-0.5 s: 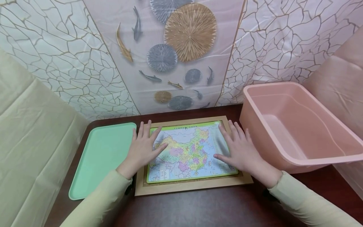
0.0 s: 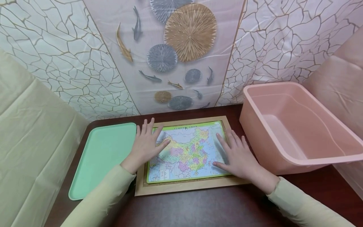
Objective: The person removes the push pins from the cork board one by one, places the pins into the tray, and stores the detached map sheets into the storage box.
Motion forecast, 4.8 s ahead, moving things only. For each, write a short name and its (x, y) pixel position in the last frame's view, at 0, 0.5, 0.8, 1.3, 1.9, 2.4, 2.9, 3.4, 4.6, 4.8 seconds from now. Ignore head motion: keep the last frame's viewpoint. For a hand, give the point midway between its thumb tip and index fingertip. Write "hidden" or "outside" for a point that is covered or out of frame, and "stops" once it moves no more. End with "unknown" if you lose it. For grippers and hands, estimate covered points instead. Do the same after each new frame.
left hand: (171, 132) (174, 130) (176, 129) (180, 128) (182, 127) (183, 126) (185, 126) (187, 127) (190, 128) (190, 129)
right hand: (218, 148) (217, 154) (217, 157) (217, 158) unknown

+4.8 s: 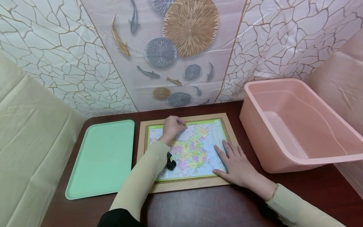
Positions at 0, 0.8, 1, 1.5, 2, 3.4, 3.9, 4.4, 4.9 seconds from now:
small dark push pin: (185, 125) (186, 126) (186, 126) (186, 126) (186, 126) (184, 124) (184, 123) (183, 121) (179, 120)
left hand: (190, 126) (189, 127) (189, 127) (190, 127) (189, 127) (188, 123) (188, 122) (186, 121) (183, 120)

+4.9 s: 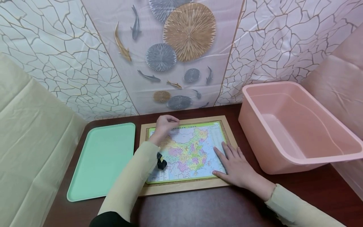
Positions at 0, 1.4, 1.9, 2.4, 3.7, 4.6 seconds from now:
small dark push pin: (179, 122) (160, 123) (153, 126) (147, 126) (131, 134) (128, 139)
left hand: (183, 122) (164, 123) (156, 126) (150, 126) (135, 133) (131, 136)

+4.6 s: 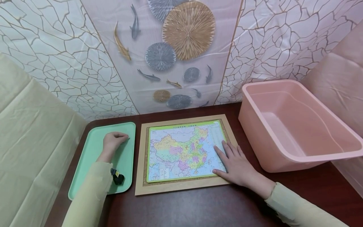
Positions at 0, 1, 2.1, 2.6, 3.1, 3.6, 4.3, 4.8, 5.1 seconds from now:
left hand: (132, 135) (135, 130) (146, 128) (148, 128) (150, 128) (151, 128) (152, 129) stops

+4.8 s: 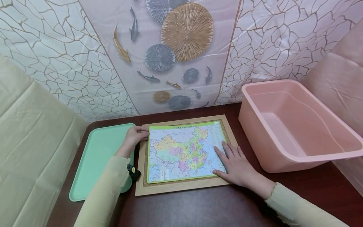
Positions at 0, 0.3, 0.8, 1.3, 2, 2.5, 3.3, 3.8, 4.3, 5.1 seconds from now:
right hand: (217, 158) (216, 158) (217, 157) (219, 154) (225, 146) (239, 140) (265, 138) (277, 143) (287, 149) (296, 150)

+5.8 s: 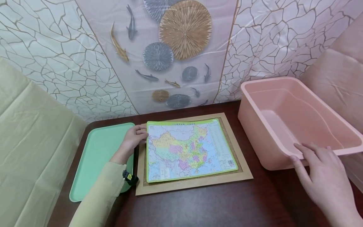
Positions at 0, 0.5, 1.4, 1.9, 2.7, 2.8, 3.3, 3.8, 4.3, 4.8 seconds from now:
green-bordered map sheet: (189, 148) (187, 140) (186, 127) (195, 119) (220, 113) (223, 112) (233, 111) (240, 108) (248, 108) (255, 109)
left hand: (152, 129) (150, 123) (144, 112) (149, 106) (173, 98) (175, 97) (187, 93) (198, 88) (208, 87) (217, 85)

